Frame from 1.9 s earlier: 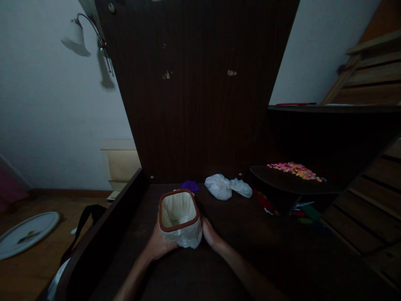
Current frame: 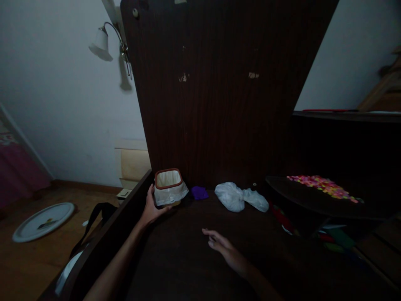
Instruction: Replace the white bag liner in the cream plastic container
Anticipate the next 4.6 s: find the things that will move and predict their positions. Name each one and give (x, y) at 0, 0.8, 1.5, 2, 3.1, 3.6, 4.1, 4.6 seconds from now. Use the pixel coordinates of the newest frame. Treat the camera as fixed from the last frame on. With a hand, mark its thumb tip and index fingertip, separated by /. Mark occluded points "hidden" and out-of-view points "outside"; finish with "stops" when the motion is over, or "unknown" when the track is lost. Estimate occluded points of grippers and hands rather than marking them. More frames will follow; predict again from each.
right hand: (209, 241)/(201, 234) (204, 255)/(199, 245) (217, 251)/(211, 234) (217, 242)/(214, 223) stops

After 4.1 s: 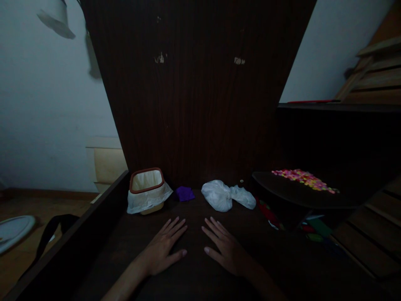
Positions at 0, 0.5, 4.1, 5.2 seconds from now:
cream plastic container: (148, 191) (148, 191) (188, 241) hidden
reddish-brown rim ring: (147, 181) (147, 181) (182, 237) hidden
left hand: (185, 253)/(190, 227) (186, 253)/(190, 228) outside/(91, 260) unknown
right hand: (205, 250)/(201, 229) (205, 249)/(201, 228) (179, 269)/(169, 269) unknown

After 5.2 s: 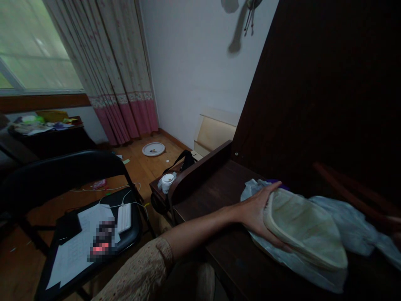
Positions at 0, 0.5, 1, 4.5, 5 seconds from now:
cream plastic container: hidden (302, 235) (293, 226) stops
white plastic bag liner: hidden (293, 232) (281, 227) (247, 142) (234, 165)

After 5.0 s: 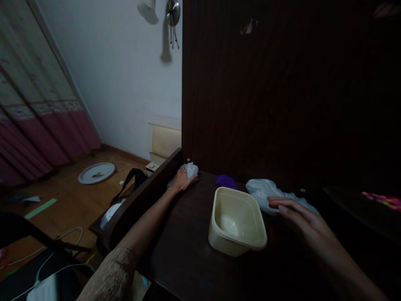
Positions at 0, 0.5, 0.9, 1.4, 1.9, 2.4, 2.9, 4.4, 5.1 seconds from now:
cream plastic container: (236, 222) (236, 222) (236, 222) (236, 222) (236, 222) (236, 222) (235, 224) (237, 230) (235, 226)
knotted white plastic bag: (268, 196) (268, 196) (268, 196) (266, 195) (261, 193) (255, 190) (273, 177) (242, 208) (244, 212)
left hand: (194, 176)/(192, 169) (193, 170)/(191, 167) (193, 174)/(192, 169) (187, 173)/(188, 170) (215, 182)/(216, 174) (234, 221)/(234, 205) (234, 225)/(228, 198) (230, 221)/(241, 190) (240, 224)/(225, 216)
right hand: (276, 205)/(268, 205) (278, 213)/(270, 213) (285, 216)/(279, 217) (287, 203)/(283, 194) (276, 201)/(274, 193) (268, 199)/(266, 191) (289, 165)/(286, 171) (261, 206)/(253, 199) (258, 192)/(251, 186)

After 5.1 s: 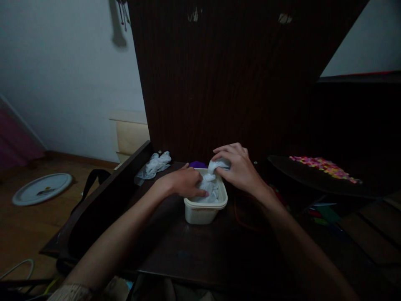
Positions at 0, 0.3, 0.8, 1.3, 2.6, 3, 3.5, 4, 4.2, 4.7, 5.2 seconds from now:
left hand: (207, 196)/(195, 193) (209, 183)/(206, 173) (211, 175)/(210, 173) (206, 168)/(209, 168) (207, 169)/(207, 173) (207, 168)/(207, 175) (206, 167)/(211, 169) (202, 166)/(209, 172) (202, 166)/(208, 172) (204, 165)/(211, 167) (202, 167)/(206, 173)
right hand: (218, 166)/(212, 162) (218, 164)/(215, 161) (222, 161)/(215, 159) (213, 172)/(213, 167) (213, 175)/(215, 169) (213, 175)/(224, 169) (212, 173)/(217, 166) (215, 171)/(226, 166) (216, 172)/(227, 166) (213, 169)/(217, 164) (214, 168)/(226, 166)

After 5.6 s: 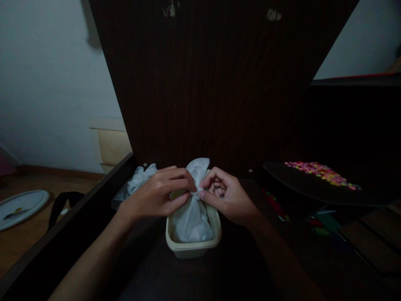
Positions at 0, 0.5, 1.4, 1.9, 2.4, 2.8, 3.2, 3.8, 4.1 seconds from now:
left hand: (190, 192)/(197, 196) (188, 196)/(194, 202) (191, 191)/(197, 193) (191, 184)/(192, 187) (189, 185)/(191, 188) (191, 186)/(193, 187) (195, 182)/(192, 180) (196, 178)/(192, 174) (198, 190)/(196, 179)
right hand: (199, 195)/(205, 189) (201, 195)/(214, 191) (203, 193)/(213, 191) (195, 196)/(197, 196) (196, 201)/(200, 207) (190, 201)/(197, 200) (194, 204)/(202, 211) (192, 202)/(200, 209) (193, 197)/(199, 205)

